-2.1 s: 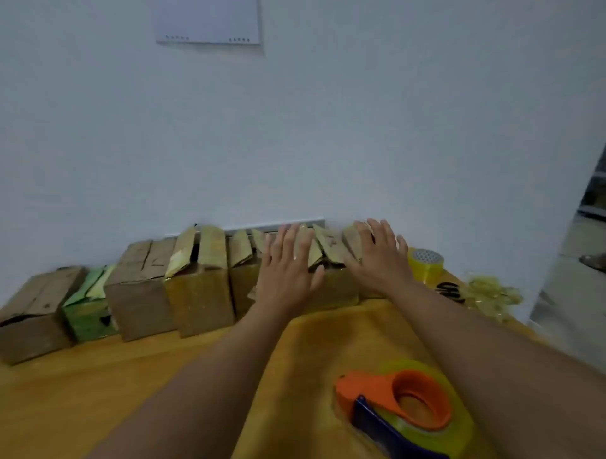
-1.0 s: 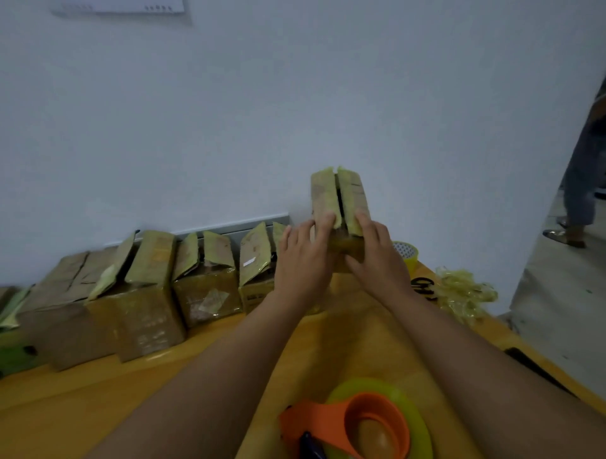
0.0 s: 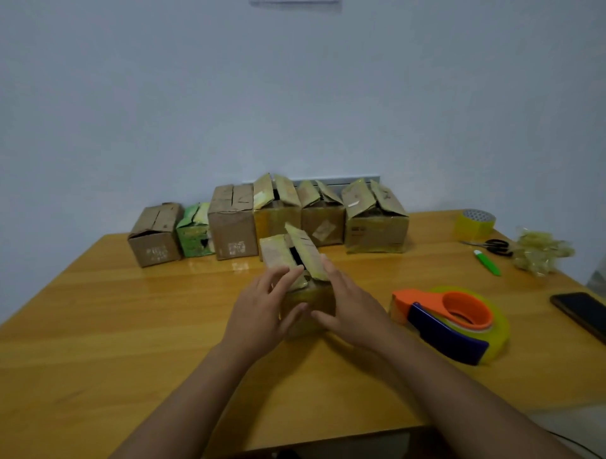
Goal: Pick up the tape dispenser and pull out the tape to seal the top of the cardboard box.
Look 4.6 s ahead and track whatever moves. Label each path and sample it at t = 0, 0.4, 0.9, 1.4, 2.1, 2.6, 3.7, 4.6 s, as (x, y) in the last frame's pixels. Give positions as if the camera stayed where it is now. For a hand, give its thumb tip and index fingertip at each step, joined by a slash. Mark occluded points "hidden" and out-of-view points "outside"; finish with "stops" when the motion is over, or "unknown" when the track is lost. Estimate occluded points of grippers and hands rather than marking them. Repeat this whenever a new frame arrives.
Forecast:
small cardboard box with torn white label: (299, 281) (300, 271) (295, 281) (307, 279) (318, 287) stops
orange and blue tape dispenser with tape roll: (453, 322) (453, 322) (453, 322) (453, 322) (447, 315) (369, 230) (335, 240) (337, 245)
left hand: (306, 303)/(300, 268) (316, 291)/(310, 257) (332, 280)/(326, 247) (348, 272)/(336, 248) (357, 275)/(342, 259) (325, 259)/(326, 242) (302, 235)/(296, 234) (279, 230)/(282, 229)
right hand: (309, 310)/(322, 252) (313, 315)/(326, 259) (329, 292)/(328, 240) (393, 295)/(411, 273) (422, 320)/(443, 314) (363, 232)/(380, 229) (319, 239)/(337, 225) (321, 243)/(336, 231)

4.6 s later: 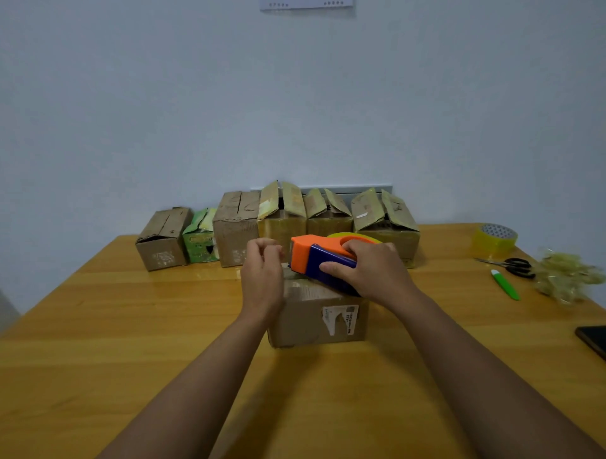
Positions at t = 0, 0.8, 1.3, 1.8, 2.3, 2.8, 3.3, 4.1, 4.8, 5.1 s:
small cardboard box with torn white label: (318, 306) (318, 306) (318, 306) (318, 306) (318, 306) (318, 306) (318, 306) (317, 308) (294, 301) (271, 299)
orange and blue tape dispenser with tape roll: (339, 261) (346, 239) (333, 242) (332, 240) (335, 221) (337, 250) (346, 252) (345, 253) (318, 249) (287, 248)
left hand: (276, 246)/(280, 245) (246, 241)/(260, 248) (240, 242)/(256, 249) (240, 240)/(259, 249) (238, 238)/(255, 247) (230, 248)/(248, 264) (246, 269)/(260, 274) (262, 285)/(278, 300) (266, 286)/(252, 253) (244, 277)/(233, 249)
right hand: (320, 262)/(337, 247) (309, 222)/(326, 215) (312, 222)/(305, 217) (320, 236)/(307, 207) (326, 208)/(322, 184) (328, 235)/(320, 212) (334, 230)/(327, 214) (335, 231)/(328, 215) (305, 223)/(304, 210) (271, 223)/(269, 209)

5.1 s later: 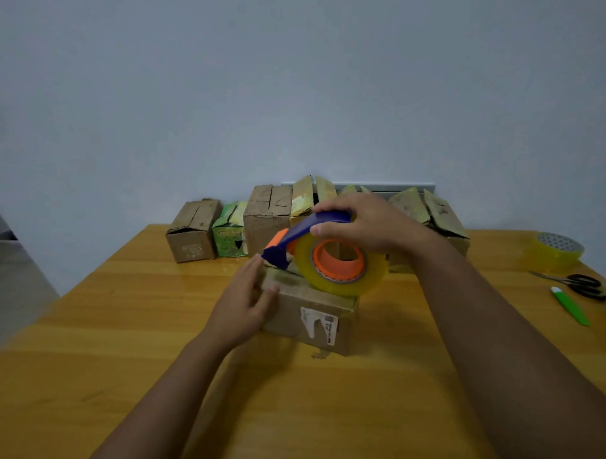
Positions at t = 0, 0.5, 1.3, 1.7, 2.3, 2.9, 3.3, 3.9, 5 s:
small cardboard box with torn white label: (307, 306) (308, 306) (315, 306) (313, 305) (315, 305) (317, 302) (322, 302) stops
orange and blue tape dispenser with tape roll: (329, 253) (335, 253) (340, 244) (343, 251) (349, 257) (368, 258) (409, 287) (409, 310) (410, 321)
left hand: (279, 280)/(267, 248) (298, 284)/(263, 251) (298, 281)/(291, 252) (297, 280)/(291, 257) (296, 278)/(296, 248) (297, 276)/(302, 249) (298, 275)/(303, 251) (312, 277)/(321, 254) (360, 309)/(348, 277)
right hand: (313, 224)/(310, 207) (327, 222)/(319, 208) (325, 213)/(320, 200) (325, 218)/(320, 210) (331, 223)/(327, 214) (350, 222)/(346, 215) (407, 255)/(395, 237) (421, 288)/(406, 261) (424, 321)/(421, 278)

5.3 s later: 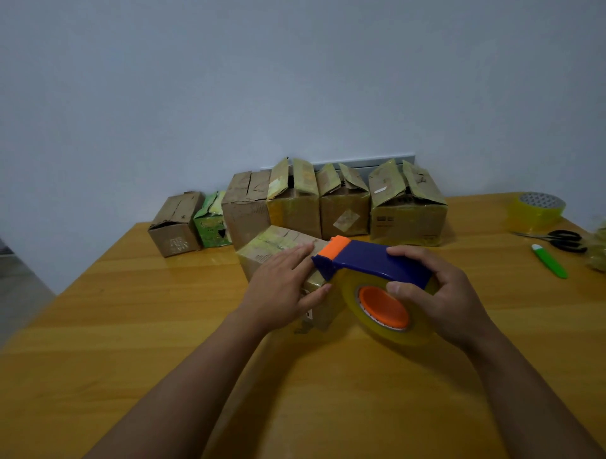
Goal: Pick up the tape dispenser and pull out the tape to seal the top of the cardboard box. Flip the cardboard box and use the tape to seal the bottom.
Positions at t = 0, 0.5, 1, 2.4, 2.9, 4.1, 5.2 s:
small cardboard box with torn white label: (288, 277) (296, 276) (299, 271) (286, 272) (285, 273) (292, 266) (301, 282)
orange and blue tape dispenser with tape roll: (379, 291) (407, 318) (393, 319) (376, 310) (371, 323) (378, 296) (415, 274)
left hand: (329, 284)/(321, 250) (328, 291)/(332, 254) (323, 291)/(303, 231) (324, 263)/(321, 245) (324, 266)/(322, 243) (307, 292)/(307, 245) (317, 259)/(317, 243)
right hand: (394, 288)/(386, 249) (425, 321)/(414, 275) (409, 317)/(400, 276) (366, 290)/(364, 265) (357, 293)/(357, 271) (377, 298)/(394, 264) (445, 273)/(449, 236)

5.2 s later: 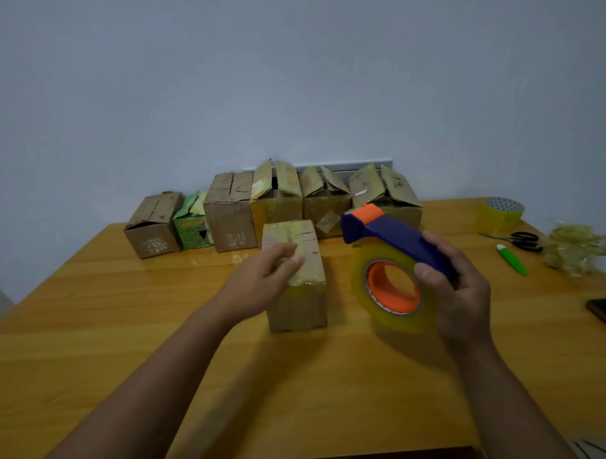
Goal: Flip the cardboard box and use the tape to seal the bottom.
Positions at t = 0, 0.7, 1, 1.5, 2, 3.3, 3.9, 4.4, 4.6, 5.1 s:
small cardboard box with torn white label: (294, 276) (294, 276) (294, 276) (294, 276) (294, 276) (294, 276) (294, 276) (276, 276) (262, 273) (256, 272)
orange and blue tape dispenser with tape roll: (396, 270) (361, 256) (358, 261) (364, 274) (362, 275) (366, 290) (363, 295) (356, 296) (333, 296) (319, 300)
left hand: (303, 257)/(302, 242) (293, 213)/(311, 218) (287, 223)/(299, 241) (266, 236)/(271, 249) (251, 242)/(259, 251) (250, 269)/(245, 272) (252, 273)/(246, 279) (271, 296)/(273, 270) (250, 297)/(257, 268) (268, 295)/(260, 270)
right hand: (424, 268)/(426, 234) (397, 240)/(381, 207) (391, 244)/(376, 210) (391, 266)/(373, 226) (384, 259)/(365, 231) (378, 276)/(360, 243) (376, 282)/(358, 248) (373, 285)/(356, 254) (344, 287)/(331, 255) (333, 294)/(325, 261)

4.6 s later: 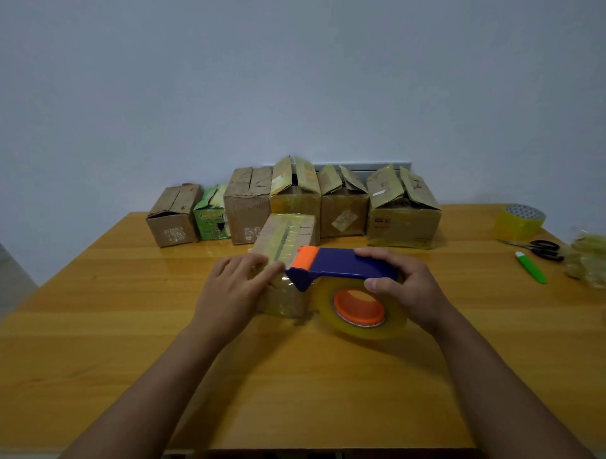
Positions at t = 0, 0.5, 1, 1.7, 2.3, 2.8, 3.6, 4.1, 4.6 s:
small cardboard box with torn white label: (283, 266) (278, 264) (278, 264) (278, 263) (279, 264) (277, 261) stops
orange and blue tape dispenser with tape roll: (354, 292) (340, 294) (374, 303) (356, 292) (357, 289) (367, 320) (343, 271) stops
left hand: (268, 289)/(277, 261) (287, 288)/(279, 263) (288, 285)/(281, 262) (278, 288)/(282, 259) (277, 283)/(283, 259) (278, 281)/(282, 257) (297, 271)/(281, 266) (292, 273)/(282, 261) (293, 253)/(275, 264)
right hand: (366, 283)/(353, 252) (354, 289)/(346, 257) (382, 306)/(369, 266) (339, 263)/(332, 252) (336, 259)/(329, 246) (349, 295)/(340, 277) (340, 255)/(358, 235) (336, 269)/(355, 243) (342, 273)/(357, 245)

